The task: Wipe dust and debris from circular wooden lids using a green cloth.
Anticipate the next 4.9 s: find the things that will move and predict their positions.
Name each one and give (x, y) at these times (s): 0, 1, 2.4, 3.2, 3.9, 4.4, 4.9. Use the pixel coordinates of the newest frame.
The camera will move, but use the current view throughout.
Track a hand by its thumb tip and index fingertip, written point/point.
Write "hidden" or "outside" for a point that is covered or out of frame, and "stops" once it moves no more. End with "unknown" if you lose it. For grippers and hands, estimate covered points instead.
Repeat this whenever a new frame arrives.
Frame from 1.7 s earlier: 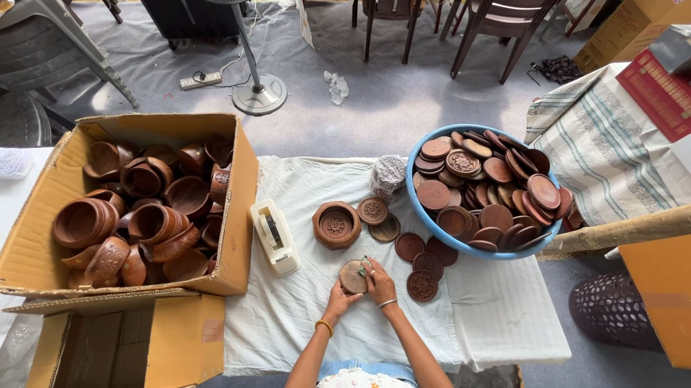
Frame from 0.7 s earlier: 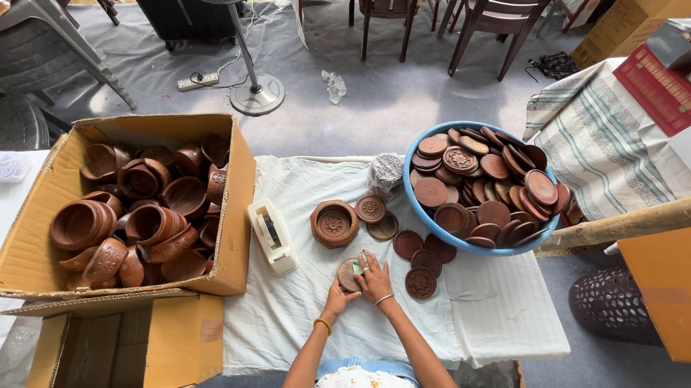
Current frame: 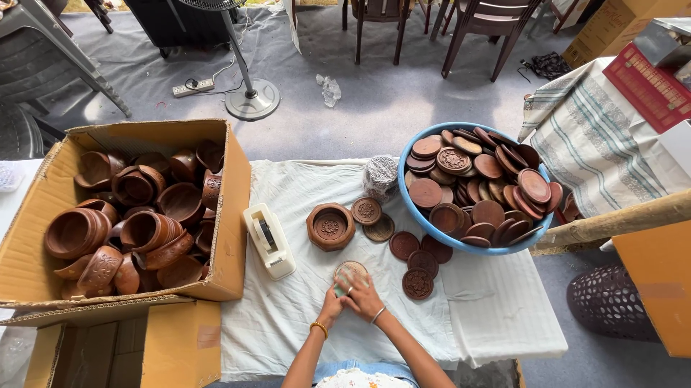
round wooden lid: (351, 275) (353, 275) (346, 281) (343, 282) (342, 282) (341, 282) (338, 289)
green cloth: (340, 290) (337, 281) (342, 281) (338, 271) (334, 274) (347, 270) (332, 282)
left hand: (352, 293)/(348, 277) (352, 296)/(353, 280) (350, 299)/(349, 279) (326, 277)/(349, 277) (322, 277)/(347, 278) (350, 287)/(344, 276) (341, 288)/(337, 290)
right hand: (342, 296)/(339, 274) (337, 287)/(337, 264) (344, 285)/(336, 269) (337, 276)/(336, 259) (338, 281)/(333, 264) (352, 273)/(348, 255) (340, 281)/(327, 269)

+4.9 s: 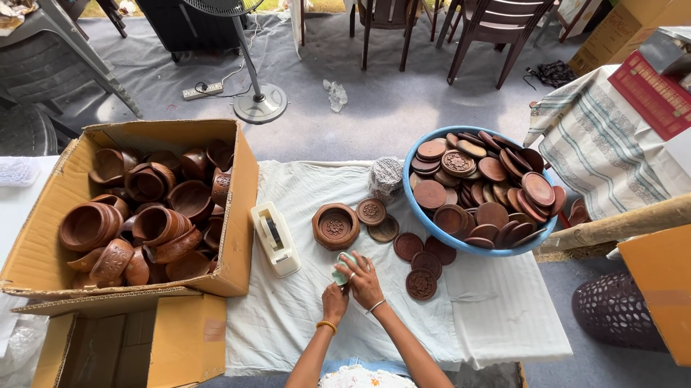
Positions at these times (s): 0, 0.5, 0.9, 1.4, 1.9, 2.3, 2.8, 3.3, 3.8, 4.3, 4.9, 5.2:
green cloth: (340, 276) (347, 270) (359, 258) (347, 271) (361, 268) (356, 263) (341, 274) (344, 273) (345, 272) (366, 281) (347, 268) (353, 269)
left hand: (347, 284)/(344, 286) (350, 282)/(345, 274) (350, 285)/(343, 273) (349, 284)/(347, 280) (355, 284)/(348, 276) (354, 281)/(351, 273) (349, 281)/(345, 283) (349, 280)/(344, 279) (351, 280)/(347, 280) (353, 284)/(344, 272) (346, 279)/(347, 269) (347, 283)/(346, 265)
right hand: (348, 276)/(335, 263) (357, 270)/(350, 254) (361, 263)/(360, 248) (354, 272)/(346, 256) (364, 267)/(359, 256) (357, 264)/(355, 248) (344, 273)/(336, 260) (350, 268)/(344, 257) (351, 264)/(347, 256) (364, 264)/(360, 259) (351, 266)/(345, 249) (359, 267)/(356, 250)

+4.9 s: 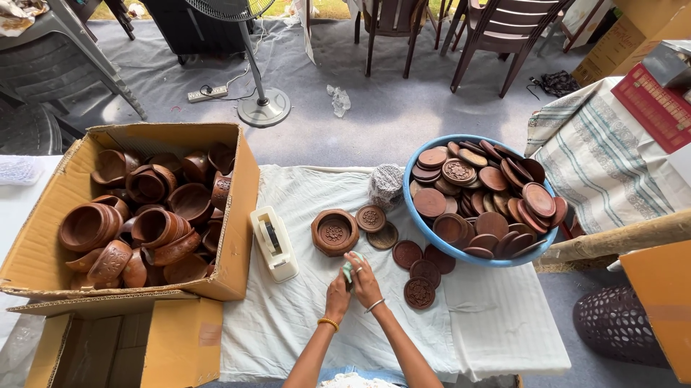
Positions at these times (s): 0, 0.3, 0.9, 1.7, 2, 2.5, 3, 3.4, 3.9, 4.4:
green cloth: (348, 272) (354, 273) (354, 273) (344, 272) (345, 270) (357, 284) (344, 272) (333, 285) (334, 281) (339, 278)
left hand: (347, 283)/(347, 272) (347, 287)/(346, 268) (346, 285)/(348, 272) (347, 282)/(345, 276) (342, 288)/(338, 269) (346, 283)/(339, 274) (350, 287)/(346, 277) (344, 290)/(344, 285) stops
right hand: (351, 270)/(345, 253) (359, 271)/(356, 254) (361, 270)/(357, 258) (349, 273)/(345, 256) (352, 272)/(348, 254) (358, 268)/(357, 261) (348, 271)/(342, 258) (339, 284)/(328, 270) (341, 282)/(331, 266) (345, 275)/(340, 259)

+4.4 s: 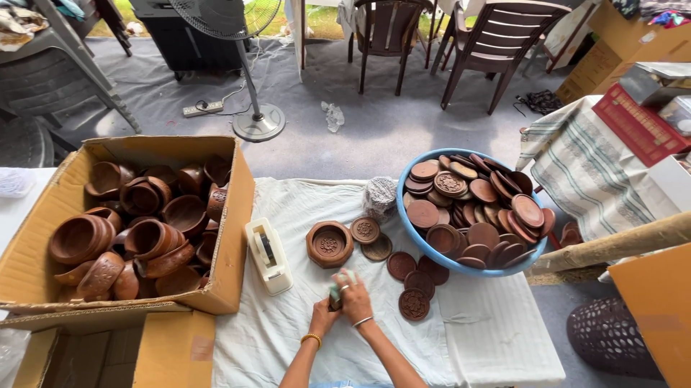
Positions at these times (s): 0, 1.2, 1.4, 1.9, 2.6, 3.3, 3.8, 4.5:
green cloth: (336, 292) (331, 296) (332, 292) (344, 288) (324, 300) (352, 289) (342, 287) (341, 285)
left hand: (345, 307)/(339, 302) (341, 308)/(337, 306) (342, 308)/(338, 307) (344, 306)/(341, 302) (338, 306)/(337, 299) (348, 302)/(344, 295) (346, 302)/(344, 291) (343, 302)/(343, 286)
right hand: (341, 289)/(336, 273) (339, 294)/(329, 278) (335, 295)/(325, 282) (350, 289)/(343, 279) (329, 301)/(318, 288) (356, 288)/(351, 278) (343, 286)/(336, 275) (342, 285)/(336, 273)

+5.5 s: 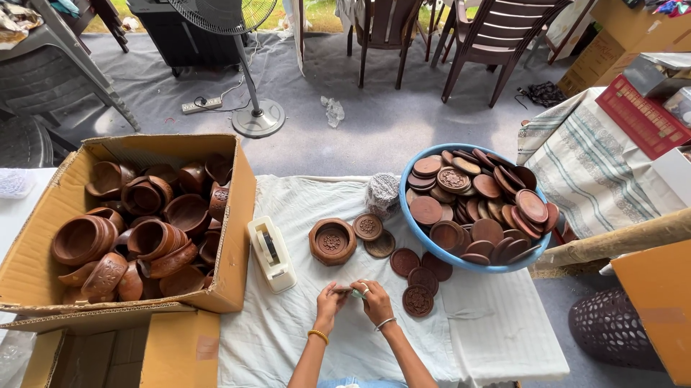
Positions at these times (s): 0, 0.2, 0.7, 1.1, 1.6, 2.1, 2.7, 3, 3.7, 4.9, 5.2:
green cloth: (356, 293) (360, 303) (351, 281) (351, 286) (343, 296) (337, 314) (332, 311) (355, 286) (343, 282) (336, 307) (352, 284)
left hand: (339, 289)/(336, 280) (332, 284)/(339, 282) (337, 293)/(339, 285) (339, 299)/(339, 289) (331, 293)/(338, 287) (320, 291)/(336, 288) stops
right hand: (364, 294)/(354, 283) (367, 300)/(352, 289) (350, 289)/(363, 265) (360, 287)/(355, 272) (346, 295)/(340, 288) (344, 311)/(329, 301) (335, 307)/(325, 291) (358, 286)/(351, 270) (345, 283)/(337, 271) (342, 307)/(326, 293) (351, 285)/(344, 271)

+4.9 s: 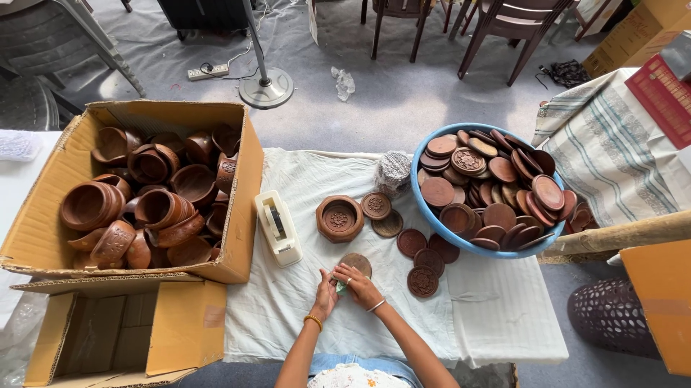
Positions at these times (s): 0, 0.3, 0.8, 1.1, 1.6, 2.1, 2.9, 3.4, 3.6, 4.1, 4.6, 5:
green cloth: (340, 286) (357, 263) (348, 278) (359, 258) (354, 269) (340, 289) (358, 273) (354, 261) (356, 268) (344, 274) (340, 268) (359, 256)
left hand: (320, 267)/(340, 264) (321, 268)/(341, 265) (321, 268)/(341, 265) (322, 268)/(339, 265) (326, 270)/(339, 266) (332, 271)/(339, 265) stops
right hand: (347, 285)/(331, 272) (356, 264)/(350, 250) (351, 286)/(342, 279) (358, 263)/(356, 255) (357, 274)/(349, 269) (348, 288)/(337, 283) (344, 288)/(335, 275) (360, 261)/(351, 249) (359, 261)/(358, 249) (353, 285)/(345, 271) (353, 277)/(341, 263) (366, 267)/(356, 252)

